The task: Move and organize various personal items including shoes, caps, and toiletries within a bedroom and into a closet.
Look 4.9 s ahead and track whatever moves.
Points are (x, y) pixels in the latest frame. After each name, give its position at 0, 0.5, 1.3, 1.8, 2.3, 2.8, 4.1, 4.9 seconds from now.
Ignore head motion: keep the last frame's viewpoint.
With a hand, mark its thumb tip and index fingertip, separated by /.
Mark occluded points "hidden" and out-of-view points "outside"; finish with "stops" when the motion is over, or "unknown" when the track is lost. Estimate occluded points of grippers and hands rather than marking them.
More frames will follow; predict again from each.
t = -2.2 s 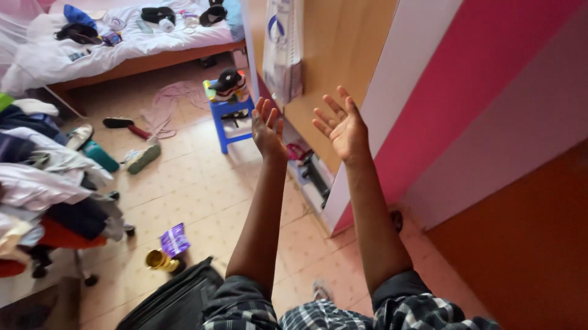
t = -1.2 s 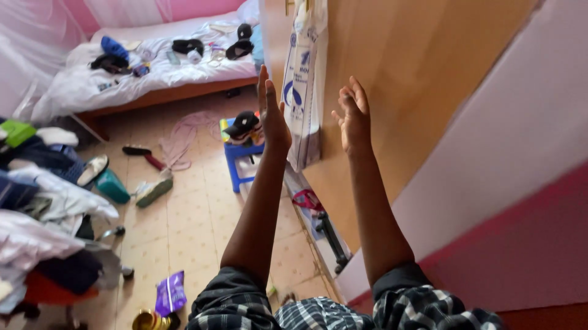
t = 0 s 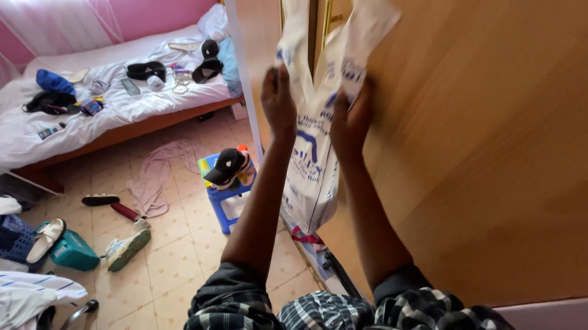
white Toilex toilet roll bag: (315, 128) (303, 118) (229, 173) (148, 305) outside outside outside hidden
left hand: (282, 68)/(289, 79) (244, 45)/(250, 43) (209, 216)/(219, 219) outside outside unknown
right hand: (340, 93)/(359, 74) (363, 51)/(363, 45) (268, 103)/(272, 70) (124, 267)/(128, 242) outside unknown

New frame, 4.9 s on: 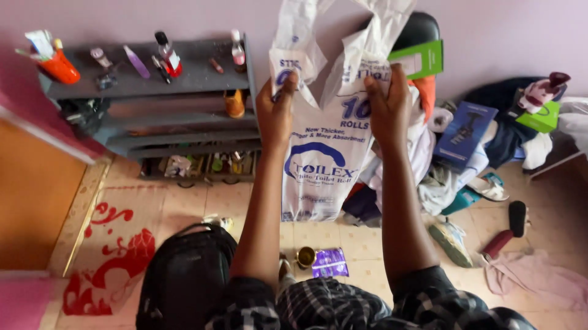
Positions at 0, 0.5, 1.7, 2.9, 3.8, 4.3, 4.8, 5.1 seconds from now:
white Toilex toilet roll bag: (327, 119) (314, 76) (334, 82) (330, 86) (337, 122) (337, 122) (337, 122) hidden
left hand: (293, 72)/(298, 78) (267, 23)/(276, 34) (326, 45)/(326, 45) (325, 78)/(324, 79) (342, 43)/(331, 41) (445, 16)/(450, 20) outside outside
right hand: (370, 73)/(378, 63) (333, 21)/(339, 27) (354, 34)/(358, 32) (340, 61)/(344, 59) (358, 48)/(378, 41) (464, 49)/(497, 44) outside outside

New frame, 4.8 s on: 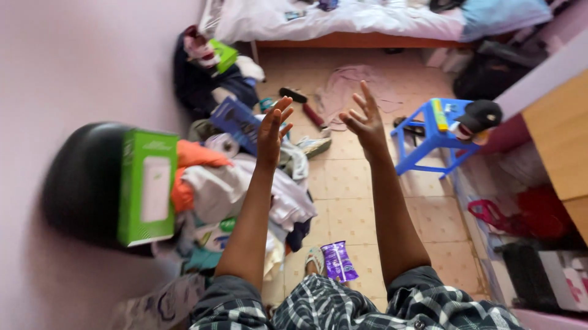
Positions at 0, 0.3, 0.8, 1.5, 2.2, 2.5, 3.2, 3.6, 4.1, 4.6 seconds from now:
left wooden closet door: (562, 133) (562, 133) (562, 133) (562, 133) (562, 133) (562, 133) outside outside outside outside
right wooden closet door: (579, 218) (579, 218) (579, 218) (579, 218) (579, 218) (579, 218) outside outside outside outside
left hand: (276, 113)/(284, 99) (354, 78)/(358, 66) (521, 35)/(528, 23) outside outside outside outside outside outside outside
right hand: (342, 117)/(364, 85) (426, 97)/(457, 69) outside outside outside outside outside outside outside outside

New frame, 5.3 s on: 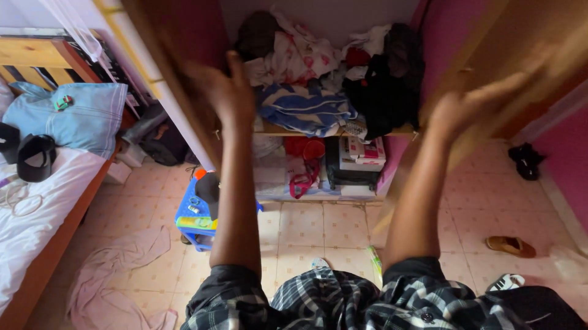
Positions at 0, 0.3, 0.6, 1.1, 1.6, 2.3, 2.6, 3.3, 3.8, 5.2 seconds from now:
left wooden closet door: (170, 82) (128, 81) (125, 93) (109, 125) (133, 162) stops
right wooden closet door: (496, 87) (499, 115) (496, 136) (478, 165) (409, 193) stops
black cap with white Apple logo: (209, 190) (209, 190) (209, 190) (209, 190) (209, 190) (209, 190) (209, 190) (209, 190) (209, 190) (179, 210)
left hand: (234, 53)/(176, 50) (151, 45)/(86, 56) (136, 60)/(67, 51) (156, 91)/(100, 91) (168, 131)/(166, 114) outside outside outside (40, 195)/(45, 182) (172, 206)/(176, 207)
right hand: (473, 73)/(534, 78) (467, 82)/(528, 81) (455, 93)/(509, 85) (411, 104)/(455, 84) (218, 139)/(232, 92) (32, 261)/(16, 227) outside (16, 239)/(34, 191) (114, 188)/(138, 159) (174, 209)/(179, 197)

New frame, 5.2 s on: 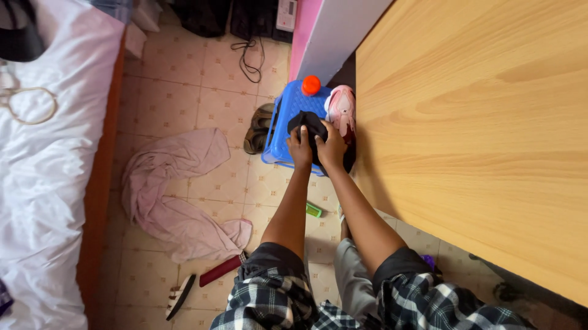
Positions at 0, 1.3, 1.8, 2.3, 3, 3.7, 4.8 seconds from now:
black cap with white Apple logo: (312, 133) (429, 263) outside outside outside outside outside
left hand: (303, 127)/(299, 125) (371, 240)/(364, 209) outside outside outside outside outside
right hand: (315, 136)/(322, 119) (569, 329)/(544, 292) outside outside outside outside outside

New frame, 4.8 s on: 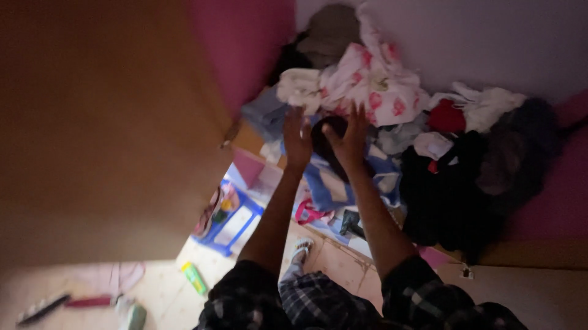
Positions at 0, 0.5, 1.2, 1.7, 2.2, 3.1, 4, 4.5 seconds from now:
left hand: (307, 122)/(301, 108) (128, 266)/(54, 283) outside outside outside outside outside outside
right hand: (322, 127)/(354, 101) (174, 247)/(183, 190) outside outside outside outside outside outside

